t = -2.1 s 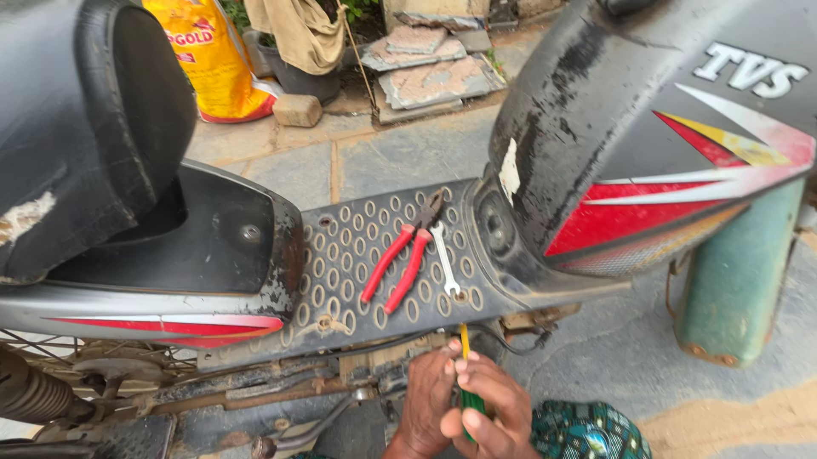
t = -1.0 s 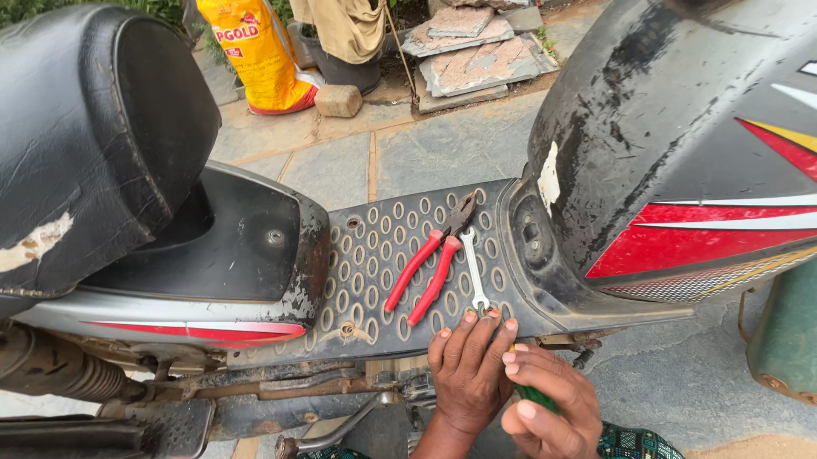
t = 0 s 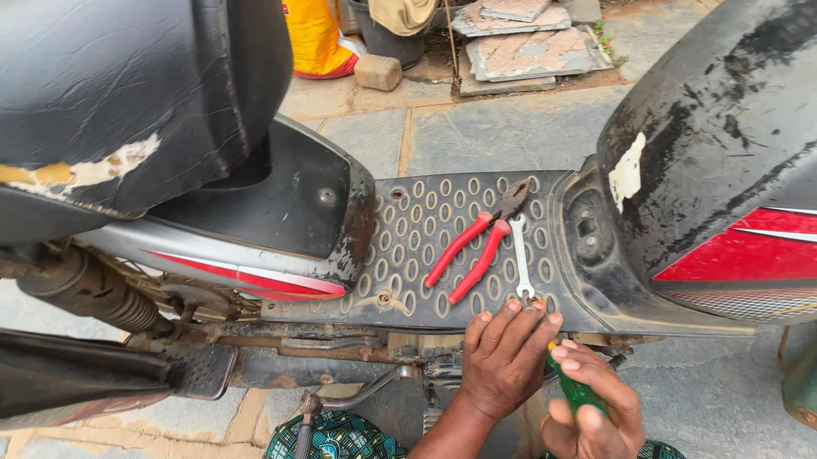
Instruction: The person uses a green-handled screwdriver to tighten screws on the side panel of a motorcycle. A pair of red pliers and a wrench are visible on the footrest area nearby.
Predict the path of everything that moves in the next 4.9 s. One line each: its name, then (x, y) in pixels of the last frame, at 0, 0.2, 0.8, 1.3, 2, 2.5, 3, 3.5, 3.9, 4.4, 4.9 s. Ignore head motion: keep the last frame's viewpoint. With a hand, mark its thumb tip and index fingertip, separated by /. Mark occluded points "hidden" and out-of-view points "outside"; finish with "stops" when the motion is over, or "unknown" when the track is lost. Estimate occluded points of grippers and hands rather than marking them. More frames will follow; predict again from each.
green-handled screwdriver with yellow shaft: (566, 370) (562, 367) (563, 371) (562, 370) (574, 373) (566, 374) (579, 389) (546, 425) (560, 429) (551, 396) (573, 396)
left hand: (542, 337)/(555, 317) (537, 335)/(554, 315) (542, 337)/(556, 317) (547, 346)/(558, 320) (564, 355)/(565, 326) (555, 344)/(562, 323) (558, 349)/(568, 322) (568, 358)/(572, 325) (552, 383)/(562, 335) (531, 361)/(562, 360) (554, 365)/(577, 366)
right hand: (552, 405)/(592, 409) (574, 415)/(592, 395) (580, 421)/(588, 392) (547, 427)/(577, 398) (566, 411)/(616, 419) (550, 402)/(594, 407) (558, 397)/(586, 376) (505, 422)/(529, 414) (525, 410)/(529, 404) (518, 413)/(530, 393) (571, 440)/(584, 398)

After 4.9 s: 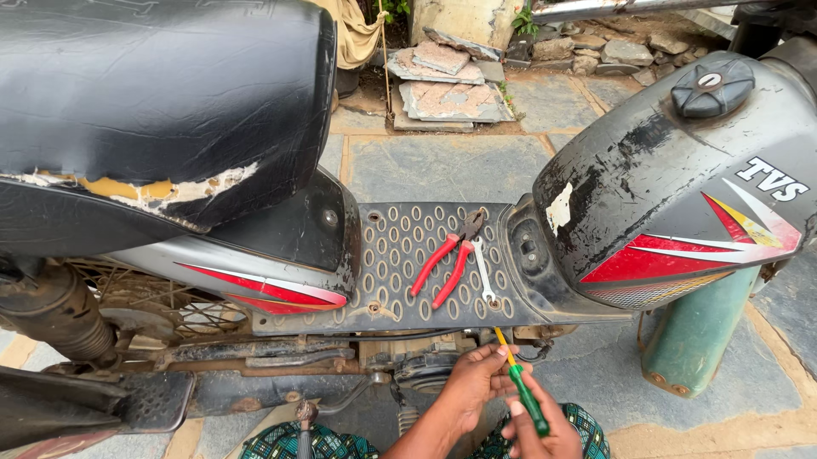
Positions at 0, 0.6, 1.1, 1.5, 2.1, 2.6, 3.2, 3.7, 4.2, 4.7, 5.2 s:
green-handled screwdriver with yellow shaft: (516, 374) (517, 363) (562, 387) (555, 402) (561, 416) (556, 410) (548, 414) (524, 410) (516, 415) (501, 415) (482, 407)
left hand: (502, 349)/(517, 350) (506, 348)/(517, 343) (535, 333)/(540, 327) (530, 327)/(530, 314) (540, 328)/(549, 322) (549, 328)/(562, 316) (543, 331)/(554, 326) (516, 331)/(527, 329) (503, 340)/(508, 333) (488, 335)/(487, 326) (469, 331)/(476, 322)
right hand: (515, 408)/(522, 375) (515, 387)/(526, 358) (568, 412)/(577, 392) (563, 428)/(569, 403) (565, 429)/(574, 405) (558, 427)/(560, 406) (551, 433)/(555, 410) (520, 427)/(528, 400) (516, 421)/(522, 399) (504, 422)/(507, 400) (485, 411)/(481, 396)

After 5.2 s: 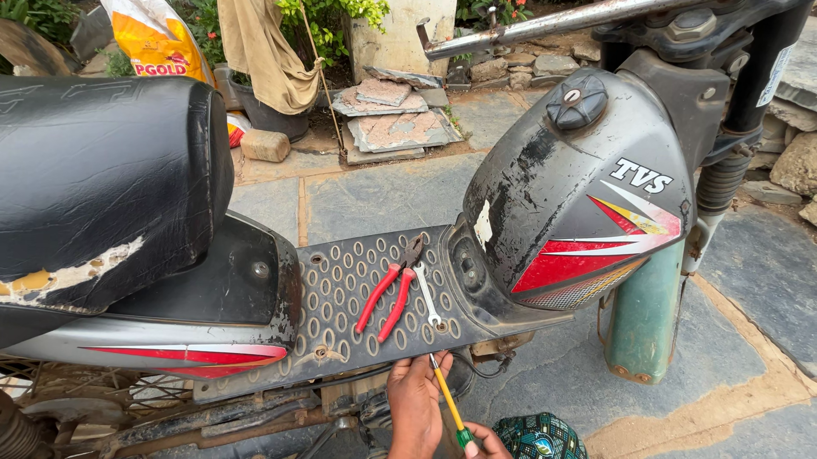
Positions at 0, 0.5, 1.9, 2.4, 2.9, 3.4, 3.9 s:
green-handled screwdriver with yellow shaft: (458, 425) (452, 422) (448, 421) (444, 423) (450, 421) (453, 416) (438, 422)
left hand: (423, 353)/(429, 343) (420, 350)/(427, 343) (420, 350)/(423, 346) (422, 348)/(419, 344) (421, 351)/(417, 339) (420, 348)/(414, 335) (419, 352)/(430, 349)
right hand: (461, 429)/(457, 413) (466, 420)/(437, 416) (452, 421)/(438, 410) (443, 430)/(452, 406) (462, 414)/(434, 420) (460, 420)/(440, 416) (462, 422)/(443, 419)

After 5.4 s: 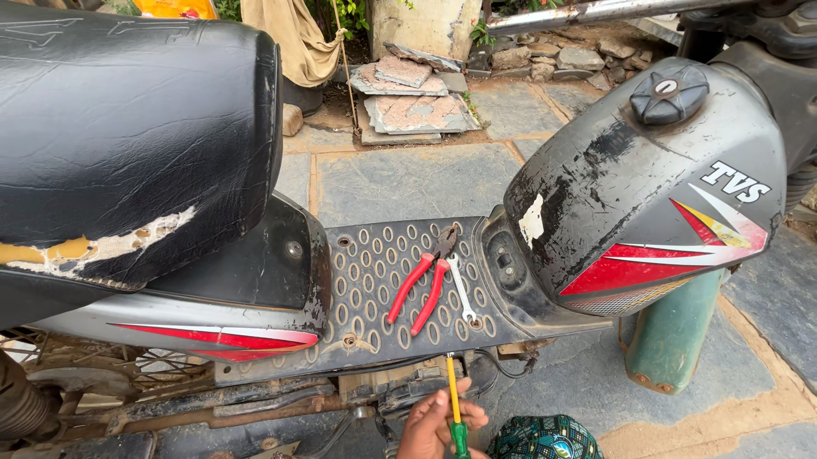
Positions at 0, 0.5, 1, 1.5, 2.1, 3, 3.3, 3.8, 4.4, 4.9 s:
green-handled screwdriver with yellow shaft: (457, 418) (458, 417) (461, 418) (457, 421) (471, 431) (547, 428) (581, 370) (560, 325) (513, 286) (558, 305)
left hand: (442, 392)/(464, 385) (459, 403)/(461, 392) (451, 395)/(470, 387) (449, 391)/(463, 383) (451, 368)/(458, 354) (449, 359)/(474, 338) (462, 333)/(488, 315) (457, 327)/(478, 311) (474, 318)/(486, 302) (471, 319)/(487, 300)
right hand: (471, 425)/(454, 420) (476, 430)/(459, 427) (475, 429)/(460, 425) (459, 444)/(459, 430) outside/(497, 449) outside/(588, 452) (607, 396)/(632, 361) (577, 328)/(595, 293) (526, 289)/(539, 244) (570, 300)/(585, 267)

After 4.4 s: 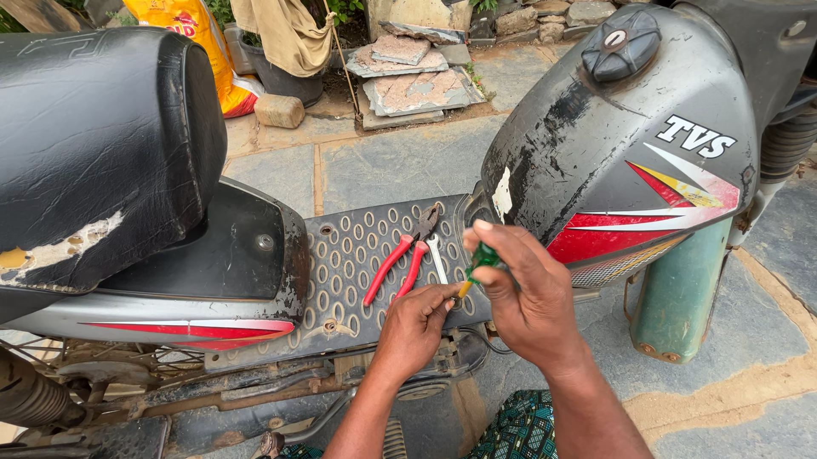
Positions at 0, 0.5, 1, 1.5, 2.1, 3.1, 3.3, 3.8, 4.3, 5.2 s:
green-handled screwdriver with yellow shaft: (477, 268) (502, 284) (512, 342) (487, 334) (490, 332) (479, 367) (469, 387) (460, 396) (459, 408) (459, 393)
left hand: (451, 302)/(463, 285) (448, 303)/(463, 283) (455, 338)/(475, 322) (464, 326)/(490, 316) (470, 322)/(492, 313) (444, 343)/(471, 327) (457, 364)/(479, 347) (447, 381)/(456, 354) (463, 390)/(459, 360) (466, 376)/(453, 356)
right hand: (477, 270)/(482, 224) (515, 278)/(525, 244) (527, 350)/(542, 328) (493, 354)/(515, 339) (511, 349)/(538, 336) (495, 394)/(517, 387) (466, 418)/(496, 418) (448, 426)/(465, 405) (469, 415)/(461, 394) (467, 421)/(466, 400)

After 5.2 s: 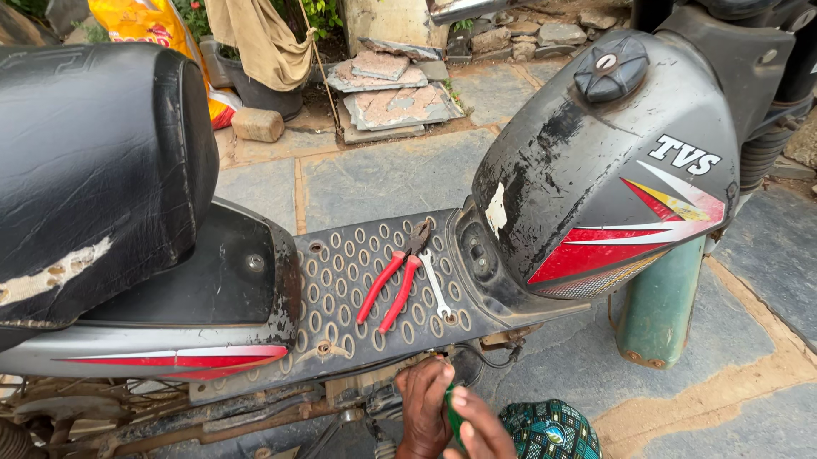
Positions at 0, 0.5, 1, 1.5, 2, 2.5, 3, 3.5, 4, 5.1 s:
green-handled screwdriver with yellow shaft: (453, 405) (450, 399) (458, 399) (455, 395) (457, 393) (461, 386) (456, 381) (467, 382) (475, 389) (493, 370)
left hand: (459, 387)/(447, 368) (454, 387)/(443, 367) (462, 394)/(446, 379) (465, 391)/(451, 374) (462, 378)/(455, 364) (466, 377)/(458, 360) (458, 367)/(455, 348) (456, 367)/(461, 348) (456, 369)/(468, 349) (466, 357)/(478, 338)
right hand: (460, 434)/(460, 412) (474, 434)/(461, 406) (477, 435)/(472, 408) (467, 436)/(464, 416) (449, 426)/(458, 424) (458, 421)/(475, 412) (466, 421)/(465, 411) (468, 429)/(483, 409) (489, 434)/(510, 415) (518, 398)/(546, 372)

